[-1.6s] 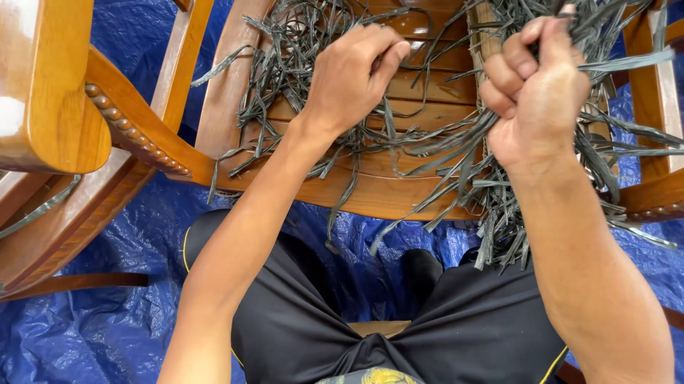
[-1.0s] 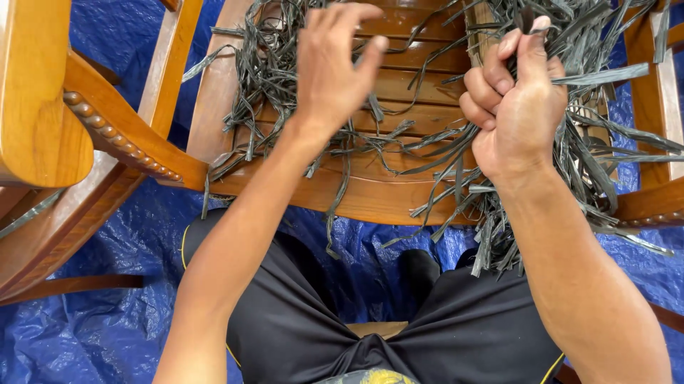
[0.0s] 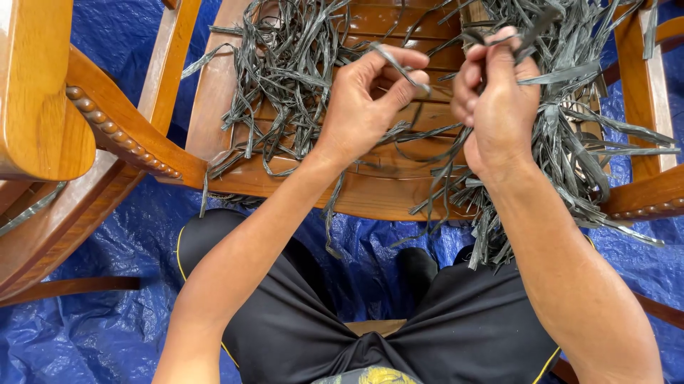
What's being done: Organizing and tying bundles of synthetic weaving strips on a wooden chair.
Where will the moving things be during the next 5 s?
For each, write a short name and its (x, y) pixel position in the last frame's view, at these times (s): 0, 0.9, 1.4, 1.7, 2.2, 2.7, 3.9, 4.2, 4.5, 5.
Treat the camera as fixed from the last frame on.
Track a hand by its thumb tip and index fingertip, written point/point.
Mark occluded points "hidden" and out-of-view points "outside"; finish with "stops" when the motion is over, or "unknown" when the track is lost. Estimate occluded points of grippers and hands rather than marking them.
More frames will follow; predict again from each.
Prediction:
small bundle of gray weaving strips: (489, 101) (433, 114) (427, 114) (426, 115) (424, 110) (435, 110) (443, 104) (465, 107) (524, 90) (528, 104)
gray weaving strip: (411, 83) (403, 61) (408, 94) (413, 107) (386, 69) (392, 75) hidden hidden hidden hidden
left hand: (421, 77)/(423, 66) (410, 60)/(411, 52) (418, 98)/(419, 85) (417, 102)/(424, 87) (396, 52)/(394, 33) (407, 72)/(404, 47) (414, 77)/(413, 59) (430, 98)/(426, 52) (447, 135)/(458, 125) (411, 20)/(397, 5)
right hand: (511, 33)/(481, 56) (420, 73)/(403, 93) (402, 106)/(391, 109) (401, 104)/(396, 113) (402, 89)/(394, 116) (419, 72)/(402, 74) (424, 72)/(406, 87) (461, 51)/(443, 81) (549, 25)/(515, 52) (533, 49)/(514, 62)

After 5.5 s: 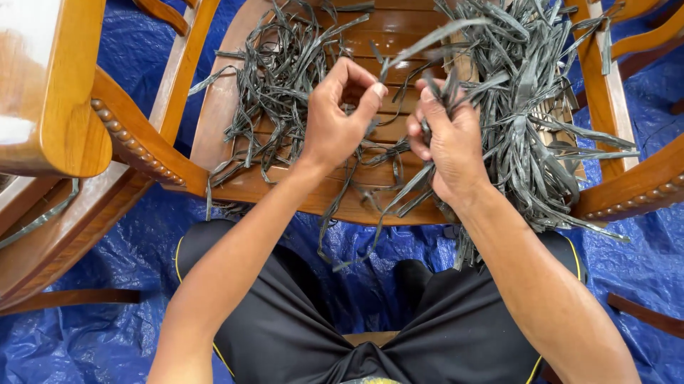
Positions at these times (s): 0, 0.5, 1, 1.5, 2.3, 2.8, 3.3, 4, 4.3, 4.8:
small bundle of gray weaving strips: (440, 128) (481, 133) (483, 126) (453, 142) (449, 158) (447, 170) (393, 176) (400, 164) (404, 166) (422, 166)
gray weaving strip: (390, 66) (408, 133) hidden hidden hidden hidden hidden hidden hidden hidden
gray weaving strip: hidden hidden hidden hidden hidden (322, 145) (329, 100) (363, 180) hidden hidden
left hand: (382, 88)/(373, 90) (381, 151)/(373, 141) (381, 134)/(383, 129) (394, 133)/(403, 121) (361, 132)/(347, 63) (323, 170)/(304, 150) (315, 127)/(317, 137) (341, 219)/(340, 220) (359, 212)/(366, 202) (318, 174)/(339, 198)
right hand: (426, 91)/(425, 91) (498, 69)/(473, 82) (522, 64)/(489, 106) (456, 83)/(426, 99) unknown

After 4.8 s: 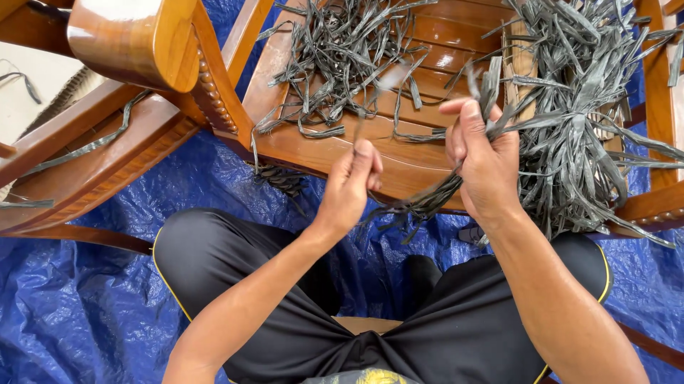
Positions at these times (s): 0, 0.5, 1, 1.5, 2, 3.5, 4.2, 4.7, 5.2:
small bundle of gray weaving strips: (476, 155) (443, 169) (520, 150) (478, 159) (502, 153) (478, 159) (486, 151) (488, 155) (478, 161)
gray weaving strip: hidden hidden hidden hidden hidden hidden (359, 33) (381, 31) (445, 98)
left hand: (369, 148)/(381, 177) (416, 174)/(404, 205) (415, 117)/(410, 109) (411, 84)/(401, 91) (408, 188)/(401, 183) (388, 222)/(380, 214) (346, 31)/(354, 26) (370, 31)/(372, 14) (431, 73)/(444, 65)
right hand: (464, 108)/(440, 112) (419, 144)/(402, 150) (560, 94)/(521, 134) (498, 100)/(484, 130) (531, 99)/(508, 119) (484, 112)/(458, 125) (494, 107)/(470, 132) (488, 112)/(484, 142) (484, 118)/(453, 112)

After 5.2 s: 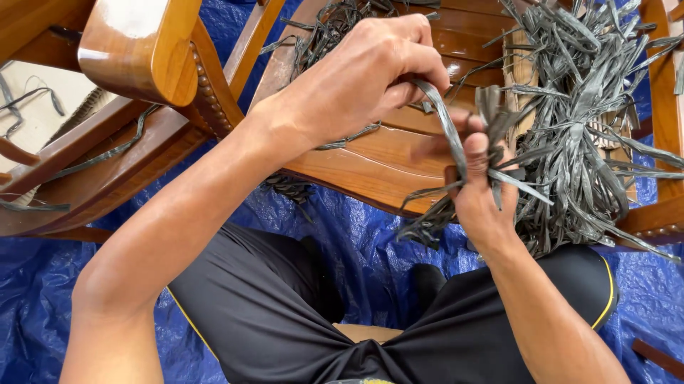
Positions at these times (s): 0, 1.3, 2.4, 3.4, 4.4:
small bundle of gray weaving strips: (476, 176) (548, 158) (491, 162) (464, 171) (454, 174)
left hand: (426, 87)/(438, 80) (388, 36)/(390, 23) (456, 154)/(457, 146) (432, 161)/(427, 156) (421, 143)/(422, 150)
right hand: (480, 133)/(451, 125) (595, 108)/(561, 155) (516, 110)/(477, 123) (478, 123)/(454, 141) (463, 131)/(439, 149)

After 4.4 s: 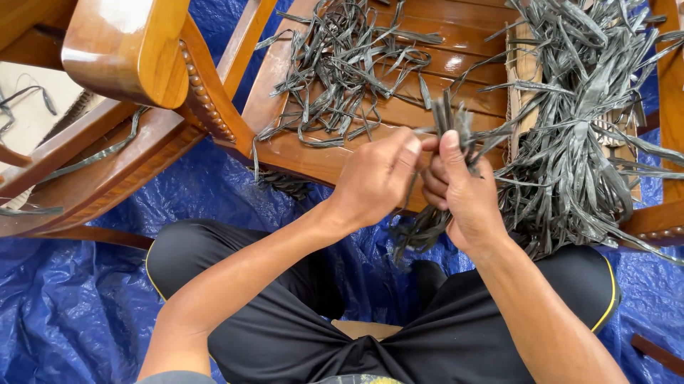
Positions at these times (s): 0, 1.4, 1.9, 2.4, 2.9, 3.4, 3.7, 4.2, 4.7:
small bundle of gray weaving strips: (449, 176) (477, 172) (521, 193) (476, 197) (464, 179) (492, 175) (498, 172) (479, 173) (486, 172)
gray weaving strip: hidden hidden hidden hidden (420, 193) (413, 222) hidden hidden hidden
left hand: (415, 144)/(417, 151) (432, 194)/(421, 164) (289, 126)/(288, 100) unknown
right hand: (459, 133)/(434, 150) (468, 158)/(462, 172) (578, 121)/(583, 169) (474, 137)/(471, 177) (465, 136)/(436, 141) (500, 123)/(472, 135) (507, 121)/(479, 139) (487, 136)/(455, 146) (494, 138)/(460, 138)

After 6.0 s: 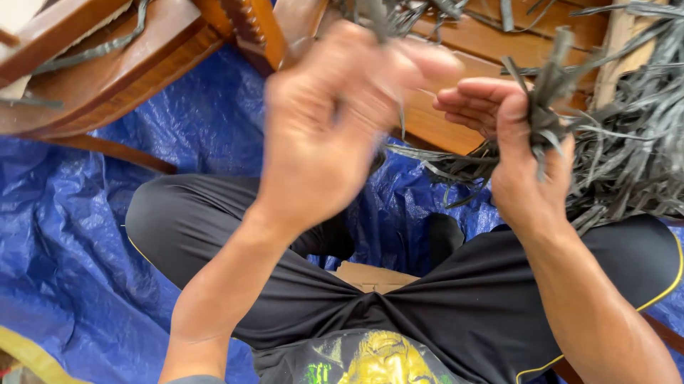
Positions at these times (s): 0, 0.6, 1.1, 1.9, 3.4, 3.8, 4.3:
small bundle of gray weaving strips: (529, 133) (500, 191) (468, 171) (465, 186) (557, 72) (570, 56) (574, 63)
left hand: (400, 71)/(428, 81) (343, 128)/(345, 123) (363, 151)/(355, 140) (383, 147)/(387, 135) outside outside outside
right hand: (508, 98)/(468, 98) (547, 107)/(509, 159) (458, 120)/(452, 147) (458, 142)/(442, 162) (522, 63)/(536, 52) (531, 46)/(549, 36) (540, 41)/(536, 29)

